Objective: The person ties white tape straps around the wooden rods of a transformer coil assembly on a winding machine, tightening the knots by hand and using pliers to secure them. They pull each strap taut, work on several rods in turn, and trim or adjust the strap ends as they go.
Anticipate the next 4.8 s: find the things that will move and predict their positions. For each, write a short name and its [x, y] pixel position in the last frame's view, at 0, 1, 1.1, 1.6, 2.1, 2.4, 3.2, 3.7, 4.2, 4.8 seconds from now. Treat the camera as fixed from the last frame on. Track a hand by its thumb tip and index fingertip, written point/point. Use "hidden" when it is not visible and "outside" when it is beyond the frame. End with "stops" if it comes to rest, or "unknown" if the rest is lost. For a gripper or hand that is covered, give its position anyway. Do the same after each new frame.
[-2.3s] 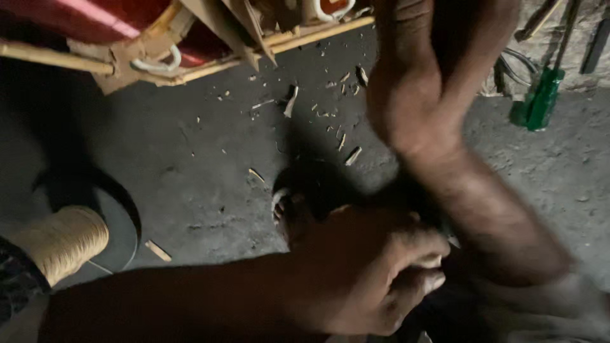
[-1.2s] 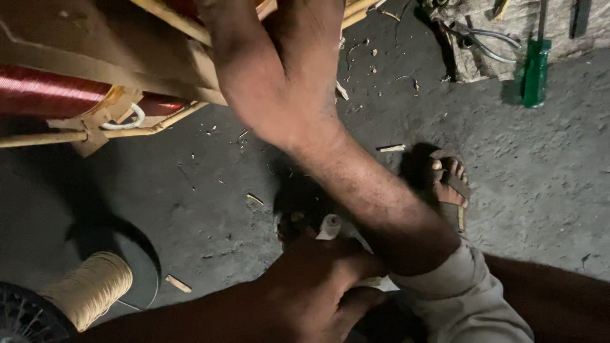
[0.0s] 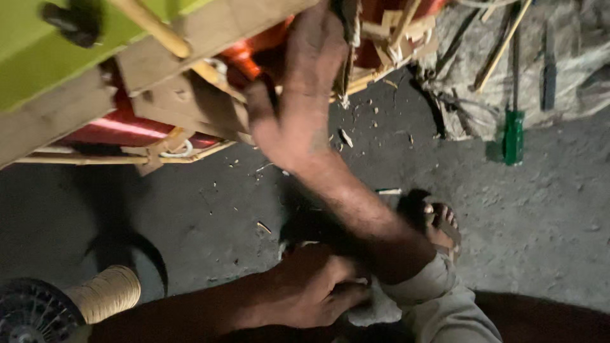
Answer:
white tape strap: hidden [284, 228] [273, 202] [279, 204] [283, 185] [289, 201] [306, 195] [288, 137] [296, 171] [303, 179]
left hand: [363, 297]/[370, 283] [284, 201]/[281, 188] [280, 195]/[278, 185] [254, 195]/[254, 186] [275, 180]/[269, 168] [269, 176]/[268, 179] [299, 143]/[270, 124] [285, 146]/[277, 138] [249, 139]/[255, 138] [259, 136]/[252, 134]
right hand: [263, 89]/[318, 17] [298, 226]/[278, 192] [296, 219]/[287, 192] [315, 209]/[293, 165] [285, 206]/[266, 160] [299, 174]/[292, 171] [296, 129]/[288, 116] [299, 129]/[290, 121] [283, 132]/[281, 132] [286, 141]/[290, 124]

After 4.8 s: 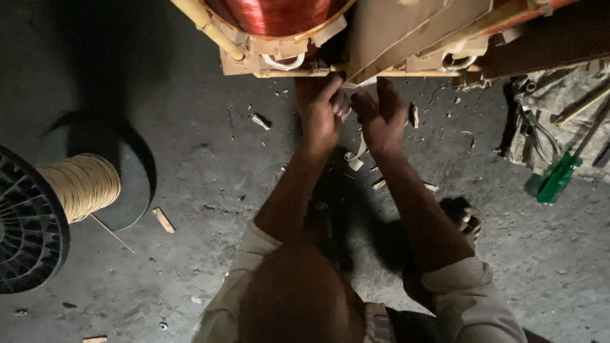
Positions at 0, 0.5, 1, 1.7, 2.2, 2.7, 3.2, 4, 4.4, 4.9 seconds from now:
white tape strap: [361, 145] [369, 99] [338, 93] [339, 97] [343, 105] [348, 102] [351, 97] [357, 93] [355, 95] [353, 98]
left hand: [337, 76]/[328, 70] [327, 83]/[318, 79] [333, 109]/[333, 111] [336, 127]/[337, 122] [341, 130]/[339, 119] [345, 128]/[341, 120] [345, 125]/[341, 113] [354, 116]/[352, 117] [356, 120]/[353, 117] [356, 124]/[354, 116]
right hand: [362, 95]/[371, 76] [370, 121]/[381, 101] [355, 98]/[353, 86] [355, 99]/[351, 94] [331, 120]/[341, 91] [335, 120]/[348, 80] [334, 120]/[352, 75] [363, 98]/[366, 88] [351, 72]/[365, 67] [349, 70]/[362, 68]

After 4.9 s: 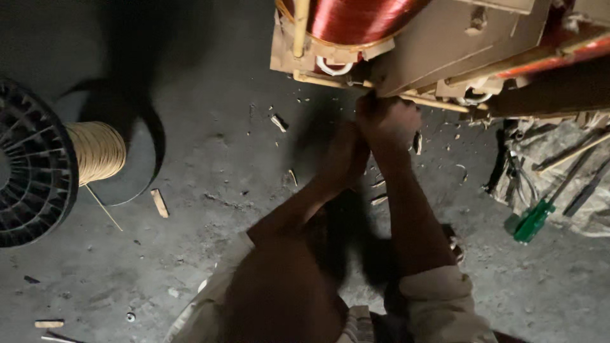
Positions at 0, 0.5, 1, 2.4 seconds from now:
white tape strap: [367, 119] [364, 121] [361, 116] [351, 150]
left hand: [365, 143]/[364, 136] [359, 123]/[356, 123] [361, 122]/[361, 119] [351, 130]/[349, 139]
right hand: [368, 94]/[379, 95] [375, 128]/[374, 123] [371, 120]/[371, 120] [374, 131]/[371, 125]

